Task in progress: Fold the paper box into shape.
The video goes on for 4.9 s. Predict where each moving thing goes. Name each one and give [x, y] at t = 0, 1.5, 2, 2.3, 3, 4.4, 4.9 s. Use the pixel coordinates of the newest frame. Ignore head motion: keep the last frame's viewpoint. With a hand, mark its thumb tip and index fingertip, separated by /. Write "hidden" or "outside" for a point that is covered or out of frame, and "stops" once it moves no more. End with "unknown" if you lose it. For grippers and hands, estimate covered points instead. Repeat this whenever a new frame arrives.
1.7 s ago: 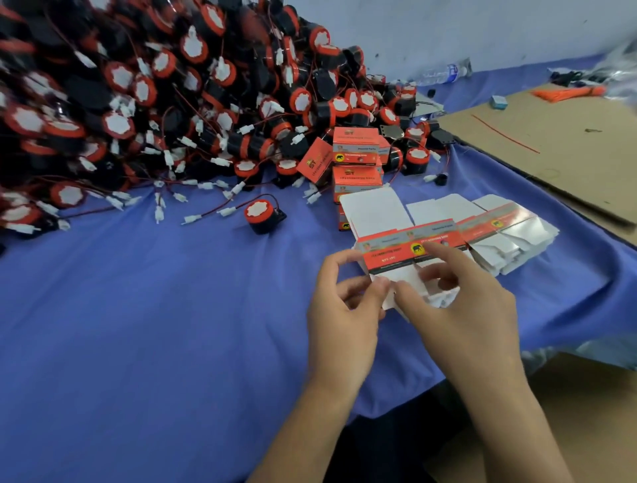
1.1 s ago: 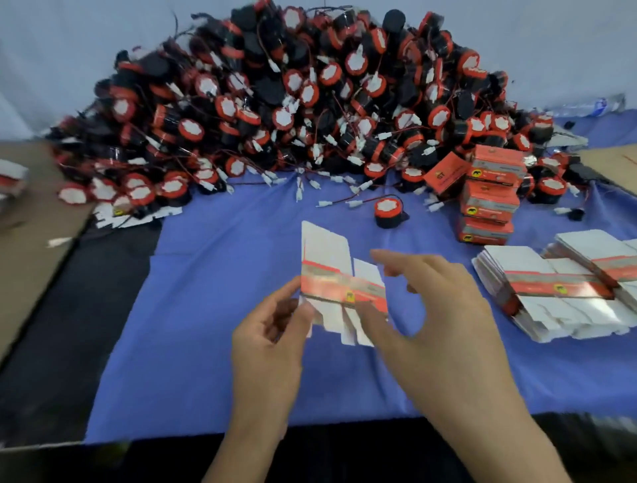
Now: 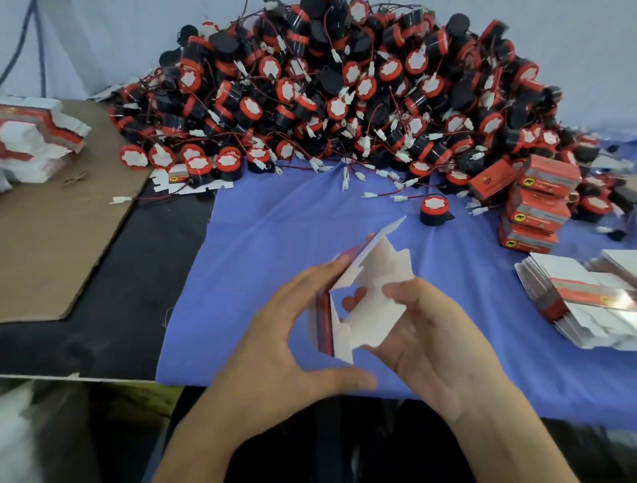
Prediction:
red and white paper box: [360, 297] [352, 326] [362, 330] [345, 319] [342, 301] [345, 303] [386, 314]
left hand: [375, 385]/[348, 265] [348, 405]/[347, 285] [339, 340]/[336, 270] [330, 327]/[328, 279] [339, 320]/[329, 273] [336, 318]/[326, 273] [338, 309]/[356, 284]
right hand: [379, 298]/[351, 262] [364, 324]/[354, 296] [371, 319]/[361, 294] [408, 313]/[381, 255] [381, 315]/[396, 293] [349, 323]/[368, 271] [350, 337]/[421, 247]

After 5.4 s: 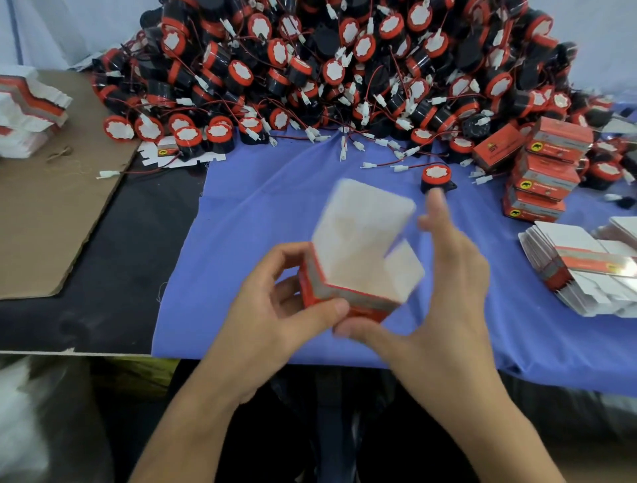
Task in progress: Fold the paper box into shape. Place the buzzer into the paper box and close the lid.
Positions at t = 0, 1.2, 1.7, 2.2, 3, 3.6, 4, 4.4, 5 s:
red and white paper box: [356, 264] [356, 290] [356, 290] [356, 290] [361, 282] [354, 278] [346, 277] stops
red and black wired buzzer: [436, 178] [436, 178] [428, 177] [383, 153] [359, 275] [356, 281] [351, 283] [345, 281] [352, 282]
left hand: [342, 311]/[326, 257] [374, 184]/[381, 176] [428, 193]/[422, 169] [389, 175]/[386, 133] [352, 300]/[362, 274] [353, 297]/[360, 287] [327, 269]/[325, 239] [326, 282]/[321, 268] [324, 284]/[326, 294]
right hand: [336, 326]/[437, 196] [443, 206]/[443, 176] [438, 196]/[437, 172] [421, 147]/[418, 141] [385, 258]/[384, 257] [364, 262]/[364, 269] [350, 280]/[347, 265] [347, 279]/[351, 268] [350, 285]/[348, 283]

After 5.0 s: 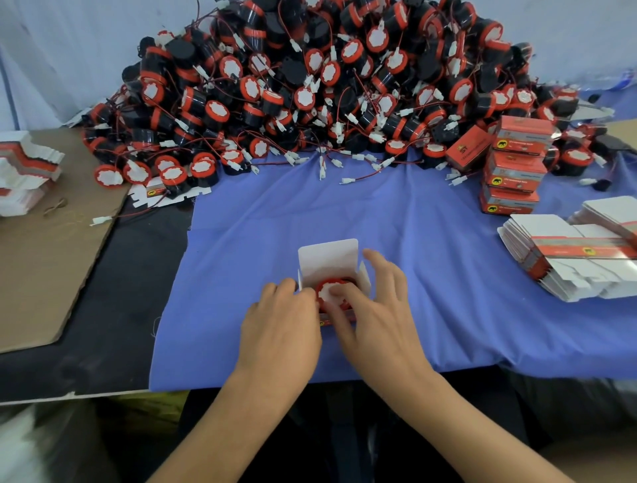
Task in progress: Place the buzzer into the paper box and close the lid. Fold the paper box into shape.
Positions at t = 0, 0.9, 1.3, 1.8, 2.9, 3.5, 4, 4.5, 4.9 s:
red and white paper box: [330, 294] [337, 299] [339, 304] [331, 305] [325, 304] [321, 302] [466, 197] [520, 144] [520, 145]
red and black wired buzzer: [333, 296] [337, 313] hidden hidden hidden hidden hidden hidden hidden
left hand: [308, 301]/[310, 310] [310, 291]/[309, 293] [315, 309]/[326, 287] [316, 322]/[313, 279] [305, 317]/[304, 307] [310, 310]/[300, 297] [441, 216]/[445, 181] [503, 172]/[523, 137] [520, 163]/[526, 146]
right hand: [332, 298]/[331, 297] [356, 300]/[364, 271] [361, 310]/[352, 283] [349, 309]/[348, 269] [346, 313]/[339, 302] [355, 334]/[336, 302] [487, 233]/[496, 178] [536, 171]/[527, 136] [605, 207]/[633, 170]

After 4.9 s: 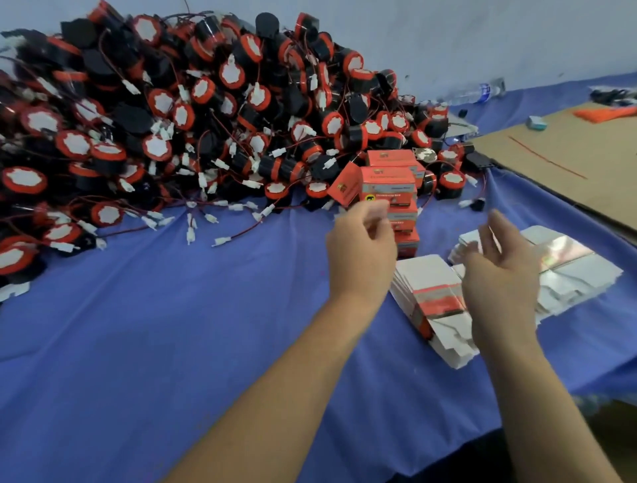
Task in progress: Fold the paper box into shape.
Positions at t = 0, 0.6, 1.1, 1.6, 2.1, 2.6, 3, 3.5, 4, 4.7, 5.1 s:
red and white paper box: [443, 300] [464, 301] [406, 296] [183, 407] [135, 455] outside outside outside outside outside outside
left hand: [379, 221]/[383, 200] [446, 330]/[426, 327] [374, 337]/[349, 294] [140, 472]/[110, 419] outside/[73, 446] outside outside outside outside outside outside
right hand: [470, 257]/[487, 213] [457, 340]/[471, 324] [387, 354]/[411, 331] [201, 458]/[223, 361] outside/[154, 427] outside outside/[153, 390] outside outside outside outside

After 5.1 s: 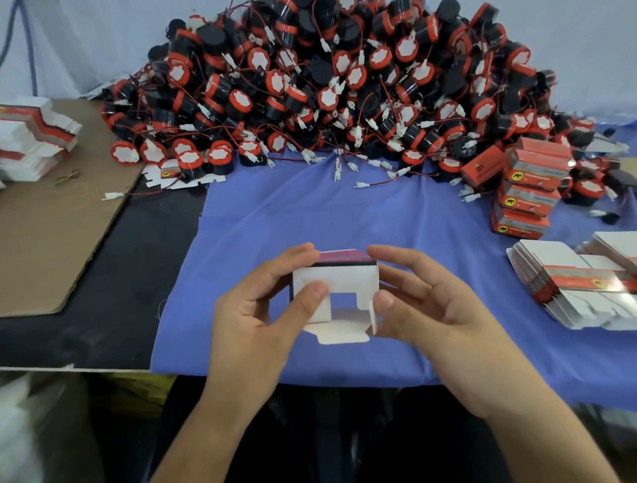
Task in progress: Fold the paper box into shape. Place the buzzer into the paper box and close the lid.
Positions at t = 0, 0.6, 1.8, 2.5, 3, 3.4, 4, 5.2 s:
red and white paper box: [335, 294] [328, 291] [345, 300] [376, 293] [357, 261] [347, 301] [342, 298] [342, 298]
left hand: [320, 289]/[316, 253] [316, 295]/[334, 286] [323, 310]/[331, 254] [341, 292]/[353, 266] [342, 308]/[328, 259] [327, 332]/[322, 287] [296, 232]/[307, 221] [399, 163]/[392, 154]
right hand: [373, 297]/[367, 255] [357, 307]/[367, 309] [341, 316]/[360, 285] [358, 305]/[438, 222] [363, 300]/[426, 219] [354, 329]/[366, 303] [429, 236]/[405, 235] [401, 165]/[423, 152]

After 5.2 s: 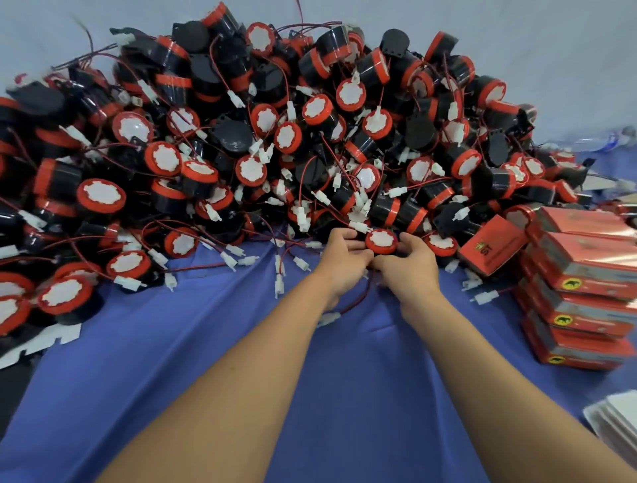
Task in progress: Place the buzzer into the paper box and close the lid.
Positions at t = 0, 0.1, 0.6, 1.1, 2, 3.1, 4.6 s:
red and black wired buzzer: [381, 242] [381, 246] [342, 221] hidden hidden hidden hidden
left hand: [368, 253]/[356, 237] [375, 258]/[360, 233] [366, 221]/[355, 174] unknown
right hand: [373, 258]/[399, 231] [375, 261]/[403, 231] [377, 276]/[372, 170] outside outside outside outside

